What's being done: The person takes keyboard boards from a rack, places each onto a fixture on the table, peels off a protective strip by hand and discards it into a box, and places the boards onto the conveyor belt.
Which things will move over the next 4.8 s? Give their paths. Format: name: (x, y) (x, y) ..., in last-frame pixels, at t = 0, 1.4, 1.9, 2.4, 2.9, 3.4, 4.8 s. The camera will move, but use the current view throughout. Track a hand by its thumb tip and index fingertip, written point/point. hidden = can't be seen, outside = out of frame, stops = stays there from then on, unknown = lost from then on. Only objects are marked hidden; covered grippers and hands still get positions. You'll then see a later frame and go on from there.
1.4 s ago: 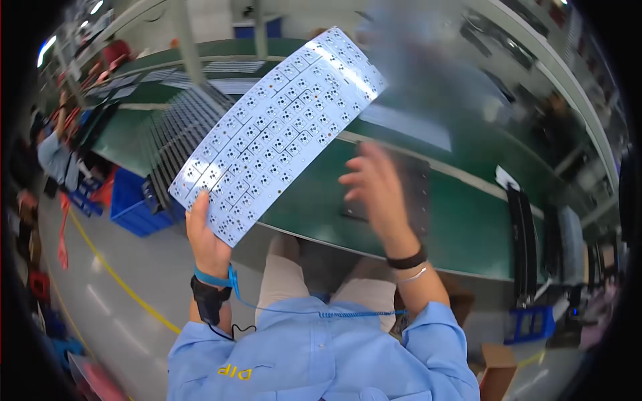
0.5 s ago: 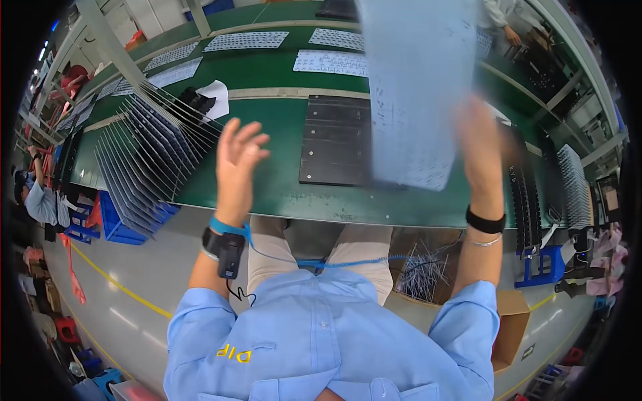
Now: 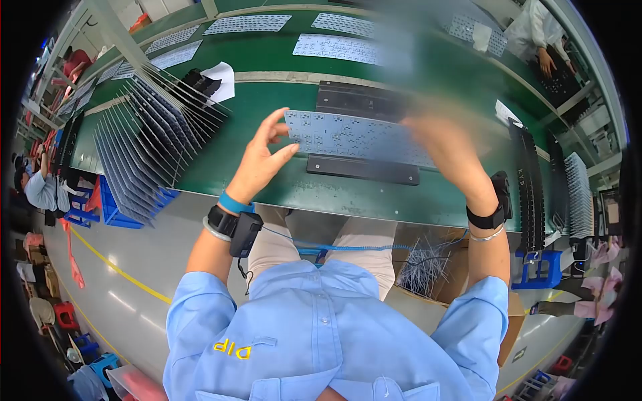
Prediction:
white keyboard circuit board: (366, 138) (392, 146) (386, 142) (385, 137) (383, 132) (384, 131) (371, 134)
left hand: (294, 148)/(283, 111) (313, 145)/(313, 139) (315, 146)/(316, 136) (315, 147)/(315, 136) (316, 144)/(319, 133) (317, 141)/(321, 131) (290, 140)/(292, 129)
right hand: (417, 136)/(410, 123) (471, 167)/(475, 157) (455, 165)/(458, 159) (358, 166)/(361, 161) (349, 155)/(354, 152) (354, 154)/(357, 151) (443, 160)/(445, 164)

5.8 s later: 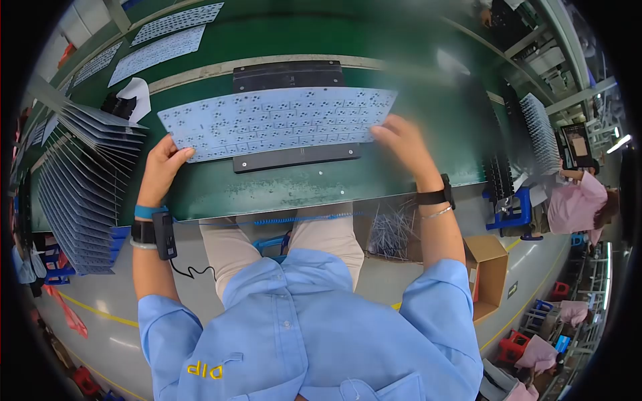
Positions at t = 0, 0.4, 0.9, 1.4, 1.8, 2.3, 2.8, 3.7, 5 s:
white keyboard circuit board: (278, 119) (267, 118) (264, 108) (204, 81) (228, 60) (316, 97) (266, 103) (326, 9) (268, 31)
thin pale protective strip: hidden hidden (263, 149) (281, 140) (488, 202) hidden hidden hidden hidden
left hand: (191, 151)/(192, 138) (181, 151)/(183, 138) (181, 139)/(181, 137) (133, 164)/(136, 151) (145, 151)/(149, 135) (204, 147)/(212, 130) (192, 149)/(203, 135) (184, 161)/(189, 155) (177, 162)/(182, 155)
right hand: (373, 129)/(373, 128) (360, 129)/(360, 126) (355, 115)/(356, 112) (374, 135)/(375, 138) (532, 281)/(527, 284) (473, 261)/(482, 253) (432, 108)/(419, 100) (396, 23)/(393, 24) (346, 3)/outside

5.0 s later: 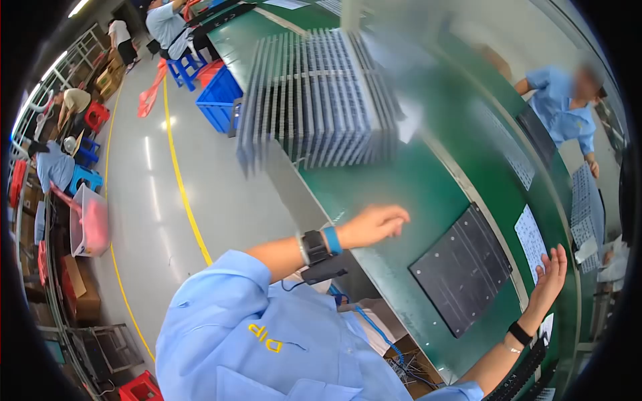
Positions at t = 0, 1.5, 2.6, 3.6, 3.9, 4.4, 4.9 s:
white keyboard circuit board: (247, 108) (180, 114) (506, 331) (471, 304) (473, 305) (477, 302) (468, 307)
left hand: (401, 222)/(407, 221) (158, 162)/(164, 146) (452, 323)/(469, 300) (434, 267)/(443, 255) (437, 265)/(440, 259) (438, 263)/(443, 257) (432, 263)/(435, 256)
right hand: (556, 258)/(559, 248) (431, 298)/(428, 291) (507, 357)/(516, 341) (492, 336)/(499, 324) (512, 345)/(529, 333) (493, 354)/(499, 348) (484, 355)/(488, 352)

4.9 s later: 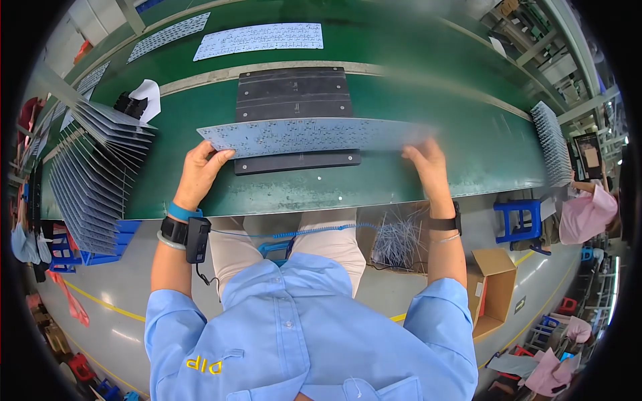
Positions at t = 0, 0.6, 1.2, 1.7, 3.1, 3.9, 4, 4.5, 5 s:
white keyboard circuit board: (317, 134) (316, 122) (306, 113) (309, 116) (262, 124) (264, 119) (258, 112) (222, 71) (260, 69)
left hand: (231, 152)/(232, 144) (233, 147)/(234, 137) (235, 138)/(237, 130) (233, 140)/(238, 130) (180, 151)/(181, 145) (186, 142)/(186, 143) (177, 140)/(181, 140) (160, 144)/(168, 133) (199, 146)/(205, 134)
right hand: (405, 144)/(407, 138) (406, 148)/(414, 140) (282, 140)/(285, 135) (424, 122)/(430, 115) (356, 136)/(355, 135) (352, 130)/(353, 127) (353, 123)/(353, 118) (285, 129)/(280, 128) (291, 157)/(288, 157)

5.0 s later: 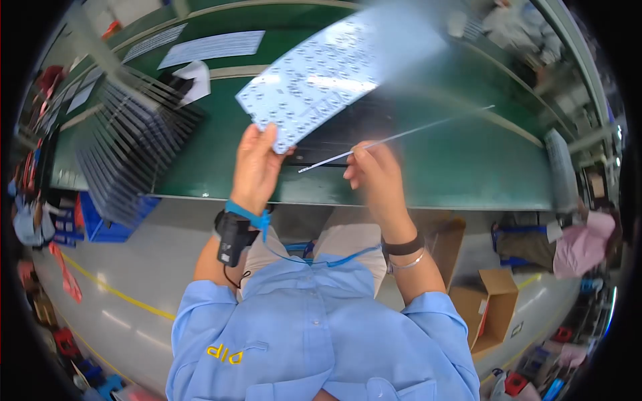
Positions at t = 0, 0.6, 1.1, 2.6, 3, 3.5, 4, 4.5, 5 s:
white keyboard circuit board: (339, 68) (373, 96) (410, 129) (422, 61) (375, 47) stops
white keyboard circuit board: hidden hidden hidden (88, 187) (88, 187) (86, 190) (84, 196) (55, 218) (256, 75)
thin pale protective strip: (397, 135) (492, 256) hidden hidden hidden hidden hidden hidden hidden
left hand: (270, 127)/(275, 117) (291, 133)/(294, 120) (312, 144)/(316, 133) (270, 139)/(274, 128) (135, 209)/(118, 200) (112, 217)/(94, 211) (101, 221)/(93, 216) (78, 298)/(67, 280) (183, 184)/(187, 152)
right hand: (363, 150)/(358, 150) (476, 252)/(476, 253) (451, 214)/(441, 196) (439, 64)/(438, 74) (397, 63)/(394, 76) (367, 125)/(360, 137) (380, 145)/(372, 155) (363, 147)/(355, 158) (325, 128)/(305, 107)

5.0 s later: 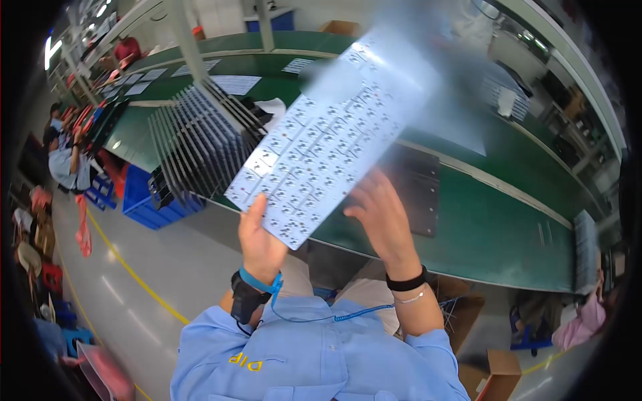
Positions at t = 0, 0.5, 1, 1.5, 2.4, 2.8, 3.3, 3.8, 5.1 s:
white keyboard circuit board: (336, 132) (456, 146) (405, 194) (411, 198) (414, 193) (415, 190) (405, 185) (412, 187) (373, 174)
left hand: (259, 198)/(267, 175) (311, 181)/(293, 148) (348, 188)/(344, 159) (352, 188)/(354, 179) (352, 186)/(354, 176) (353, 187)/(352, 180) (355, 179)/(356, 171) (355, 181)/(359, 171) (308, 167)/(309, 163)
right hand: (381, 187)/(368, 167) (490, 185)/(489, 169) (446, 200)/(442, 187) (497, 208)/(502, 194) (467, 221)/(470, 212) (413, 217)/(417, 212) (379, 194)/(381, 194) (483, 215)/(487, 210) (448, 220)/(449, 218)

